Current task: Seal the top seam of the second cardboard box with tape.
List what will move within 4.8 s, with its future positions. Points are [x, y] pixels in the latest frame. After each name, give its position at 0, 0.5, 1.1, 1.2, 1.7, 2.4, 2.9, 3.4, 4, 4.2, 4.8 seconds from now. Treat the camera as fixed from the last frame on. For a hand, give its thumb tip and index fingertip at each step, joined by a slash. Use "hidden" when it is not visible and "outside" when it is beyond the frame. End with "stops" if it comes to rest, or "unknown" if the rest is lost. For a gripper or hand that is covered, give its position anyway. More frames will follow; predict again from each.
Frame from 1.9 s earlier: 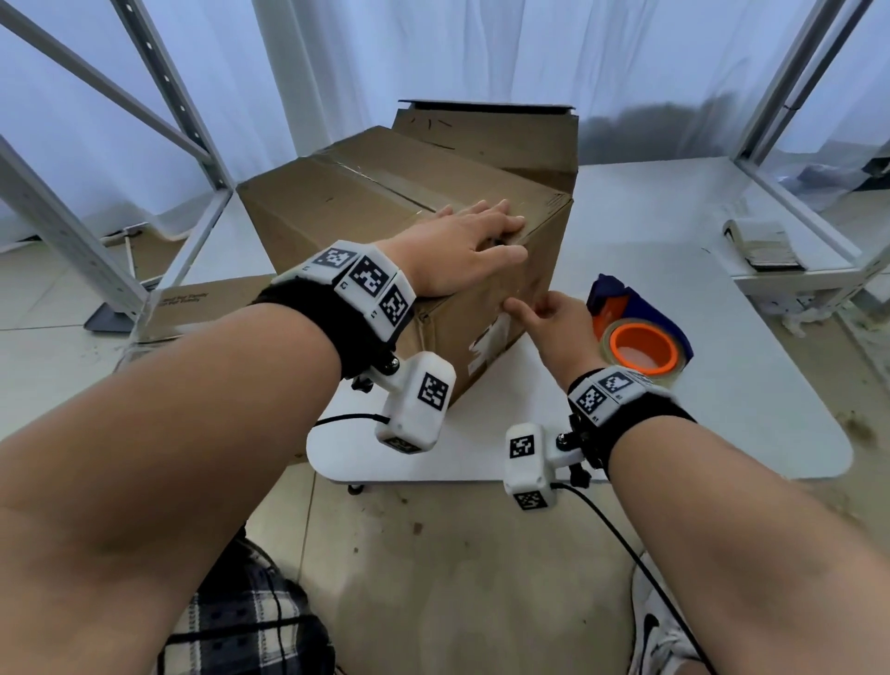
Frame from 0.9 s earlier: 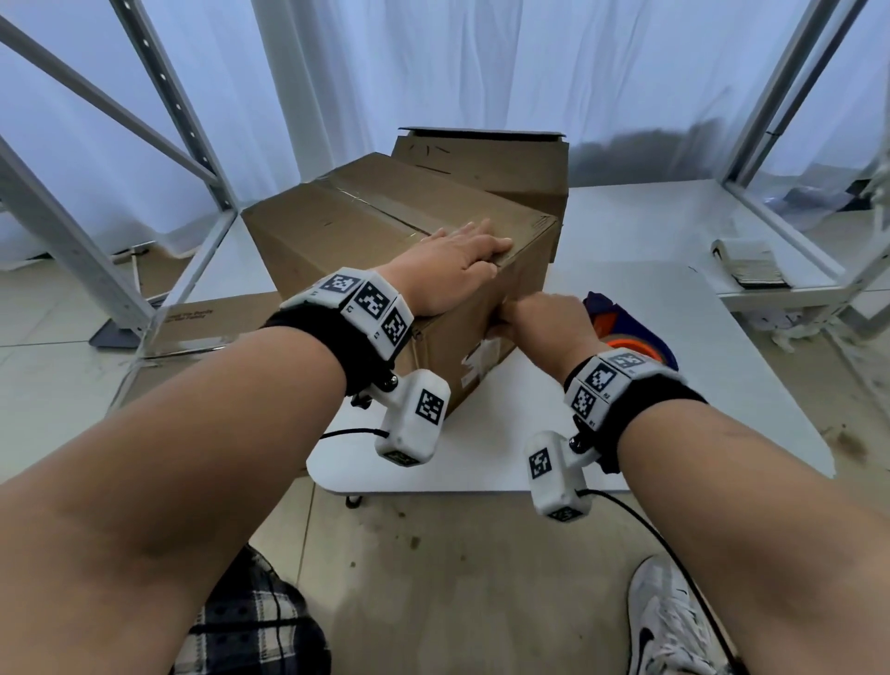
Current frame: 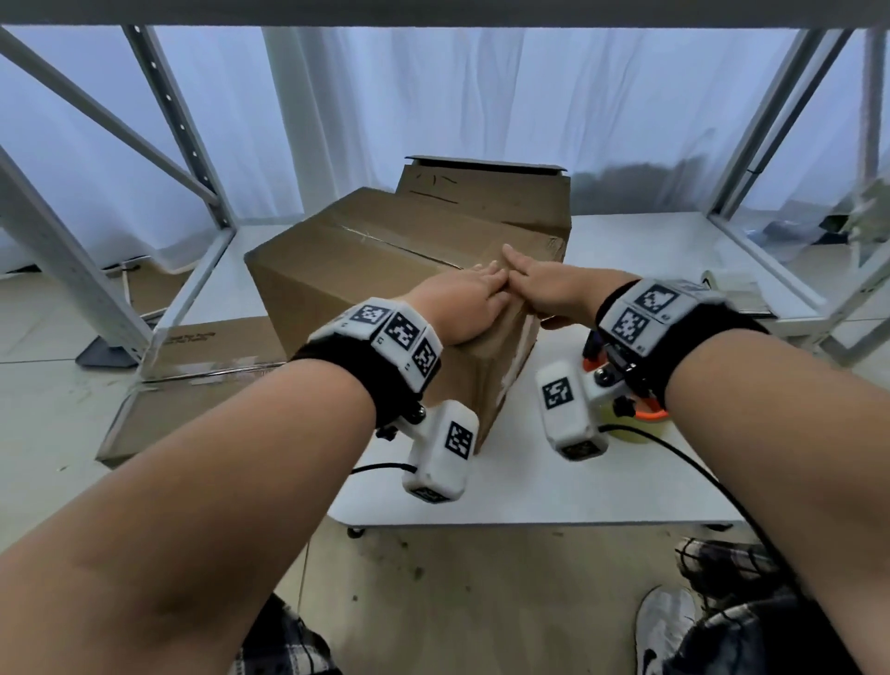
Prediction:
large brown cardboard box with taped seam: [403, 303] [411, 319] [406, 314] [408, 315] [417, 314] [419, 309] [421, 314] [422, 331] [466, 352] [476, 342] [483, 333]
left hand: [505, 292]/[503, 265] [402, 274]/[390, 252] [529, 288]/[534, 268] [495, 277]/[497, 261] [424, 270]/[417, 249] [445, 274]/[442, 254] [354, 268]/[342, 247] [364, 305]/[366, 292] [470, 403]/[476, 331] [505, 383]/[487, 310] [498, 373]/[495, 294]
right hand: [507, 266]/[508, 244] [527, 270]/[525, 251] [549, 267]/[528, 240] [549, 260]/[531, 239] [426, 347]/[459, 266] [450, 279]/[460, 256] [414, 353]/[442, 266] [510, 332]/[485, 269] [532, 285]/[539, 260] [539, 277]/[533, 265] [512, 321]/[507, 288]

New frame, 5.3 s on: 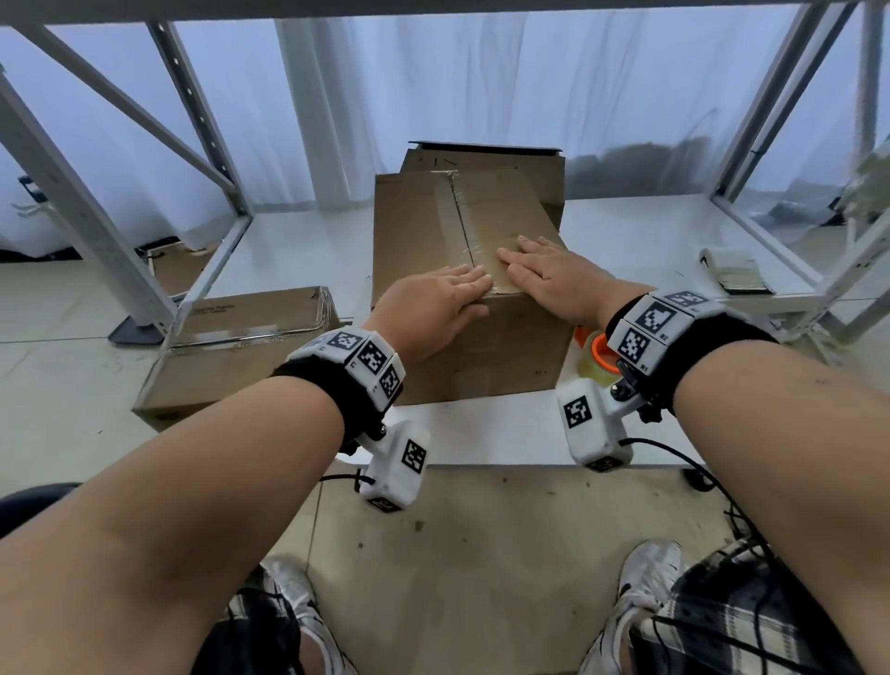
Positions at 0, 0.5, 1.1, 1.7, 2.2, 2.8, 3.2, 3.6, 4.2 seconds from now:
orange and blue tape dispenser: [595, 351] [595, 351] [623, 269] [491, 144] [448, 148] [443, 137] [441, 138] [447, 231] [445, 244]
left hand: [487, 303]/[495, 265] [533, 274]/[514, 250] [530, 273]/[515, 233] [383, 116]/[450, 191] [418, 191]/[422, 203] [439, 158]/[432, 184] [363, 190]/[360, 210] [345, 229]/[328, 256] [365, 260]/[350, 288]
right hand: [509, 269]/[497, 250] [610, 268]/[612, 241] [640, 294]/[663, 280] [525, 202]/[504, 140] [510, 217]/[489, 158] [454, 225]/[467, 115] [462, 236]/[451, 131] [454, 278]/[440, 200] [453, 286]/[445, 220]

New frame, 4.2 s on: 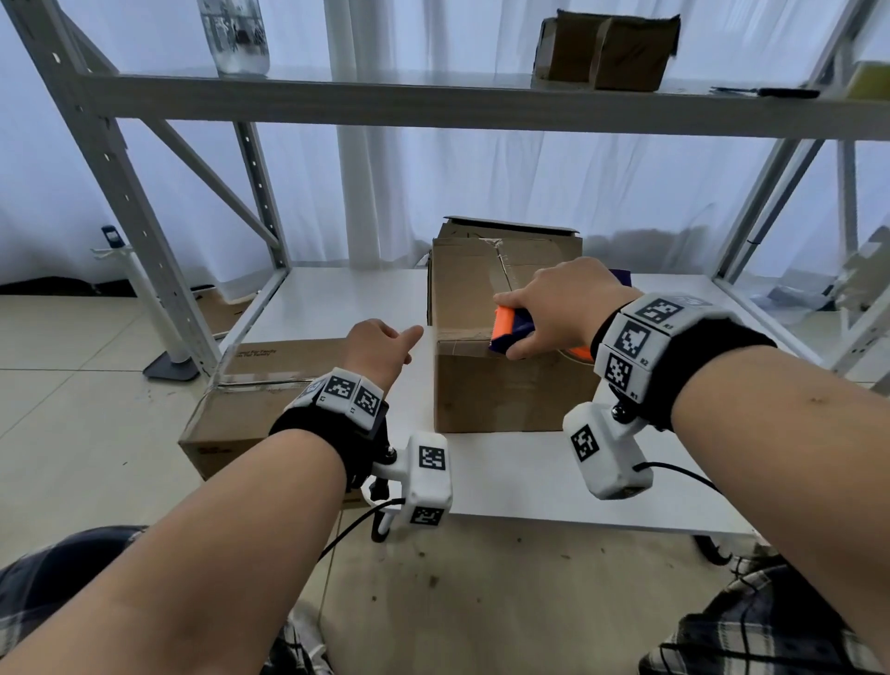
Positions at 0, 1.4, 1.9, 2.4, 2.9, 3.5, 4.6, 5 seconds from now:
orange and blue tape dispenser: [535, 327] [533, 324] [506, 320] [508, 324] [509, 329] stops
left hand: [419, 322]/[403, 344] [418, 302]/[405, 320] [386, 307]/[371, 323] [393, 330]/[379, 348] [416, 359]/[411, 376] [433, 365]/[430, 388] [430, 360]/[432, 362] [428, 372]/[441, 376]
right hand: [498, 349]/[490, 293] [497, 344]/[492, 290] [469, 340]/[464, 287] [474, 345]/[467, 292] [473, 347]/[467, 294] [474, 349]/[467, 296] stops

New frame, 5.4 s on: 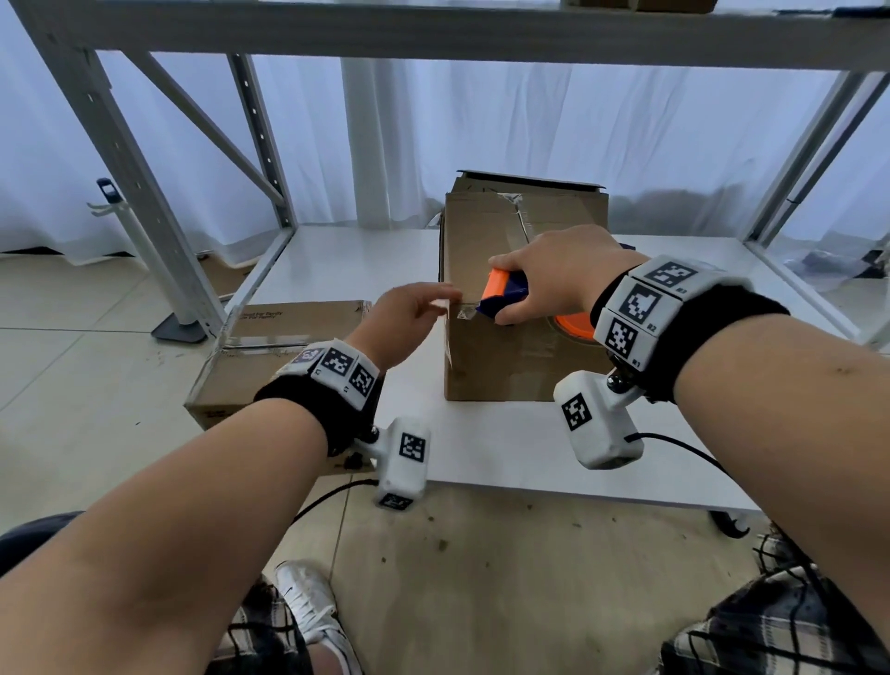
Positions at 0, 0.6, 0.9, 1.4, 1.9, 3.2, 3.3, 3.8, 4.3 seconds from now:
left hand: [428, 312]/[458, 290] [455, 341]/[464, 274] [457, 325]/[469, 275] [456, 314]/[472, 292] [451, 326]/[464, 281] [456, 355]/[438, 360] [456, 350]/[439, 359] [456, 304]/[441, 314] [457, 313]/[443, 325]

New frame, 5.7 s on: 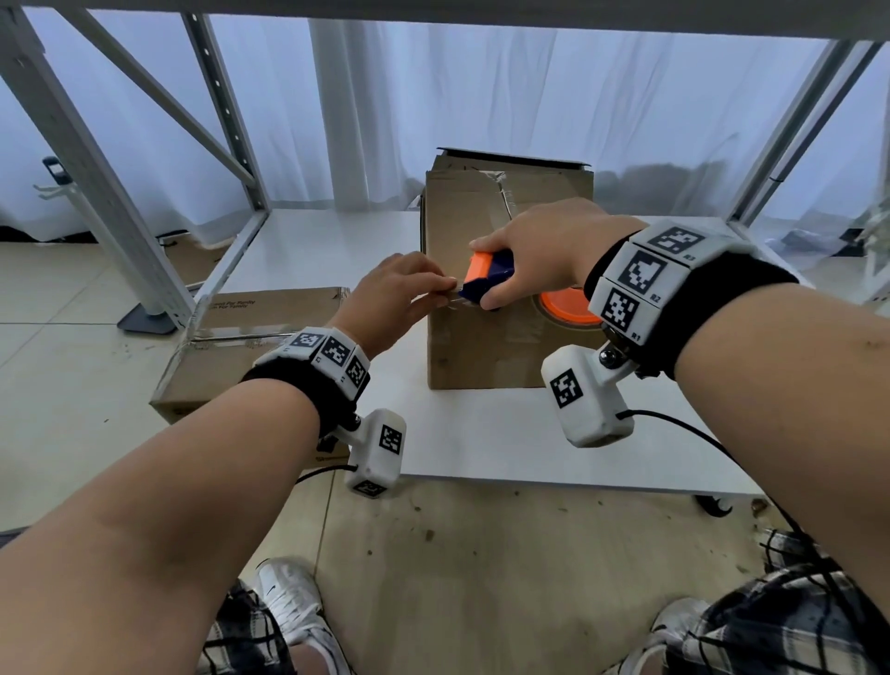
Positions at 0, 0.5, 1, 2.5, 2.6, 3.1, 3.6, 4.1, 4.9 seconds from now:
orange and blue tape dispenser: [519, 278] [520, 266] [525, 273] [544, 276] [543, 276] [570, 273] [568, 282] [547, 283] [556, 280]
left hand: [441, 297]/[451, 282] [448, 289]/[453, 273] [448, 287]/[451, 276] [456, 289]/[465, 269] [453, 290]/[464, 269] [448, 289]/[459, 270] [445, 296]/[456, 272] [451, 289]/[464, 273] [454, 296]/[468, 261]
right hand: [476, 299]/[469, 240] [479, 293]/[461, 224] [488, 300]/[468, 231] [507, 302]/[489, 233] [504, 302]/[486, 235] [523, 301]/[505, 232] [525, 308]/[507, 242] [508, 304]/[498, 245] [514, 302]/[499, 234]

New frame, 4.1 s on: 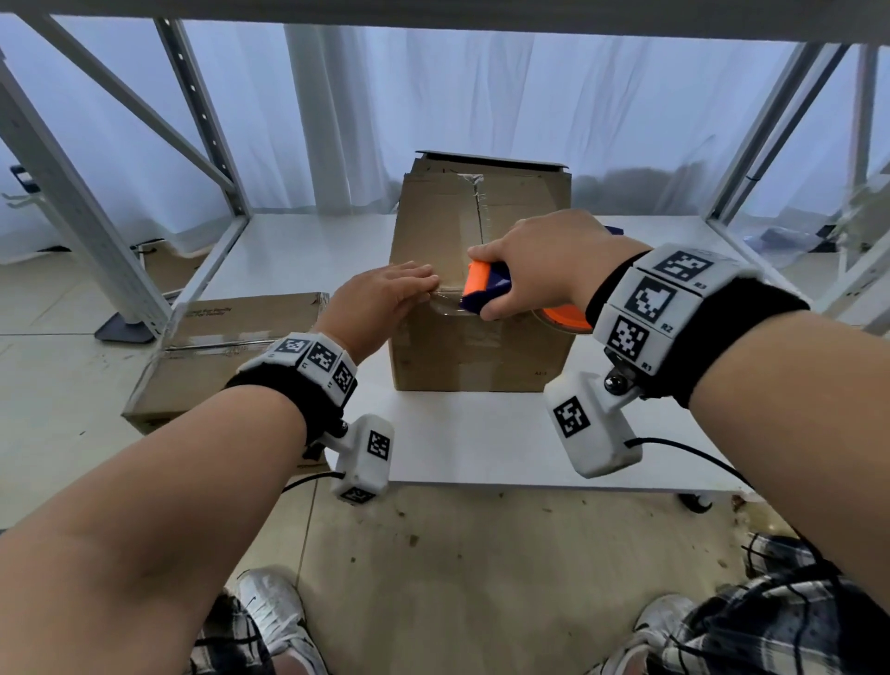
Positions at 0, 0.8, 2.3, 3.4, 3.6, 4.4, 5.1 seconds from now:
large brown cardboard box with taped seam: [481, 283] [473, 286] [474, 283] [474, 282] [473, 282] [445, 279] [444, 278]
orange and blue tape dispenser: [517, 287] [525, 284] [587, 288] [583, 289] [585, 289] [592, 289] [581, 295]
left hand: [423, 294]/[436, 277] [425, 301]/[439, 265] [470, 341]/[466, 268] [447, 311]/[441, 257] [493, 317]/[502, 265] [458, 310]/[468, 260] [476, 314]/[471, 258]
right hand: [478, 309]/[469, 249] [483, 307]/[468, 239] [545, 312]/[534, 244] [542, 305]/[532, 245] [542, 306]/[534, 245] [544, 306]/[534, 238] [543, 312]/[538, 261]

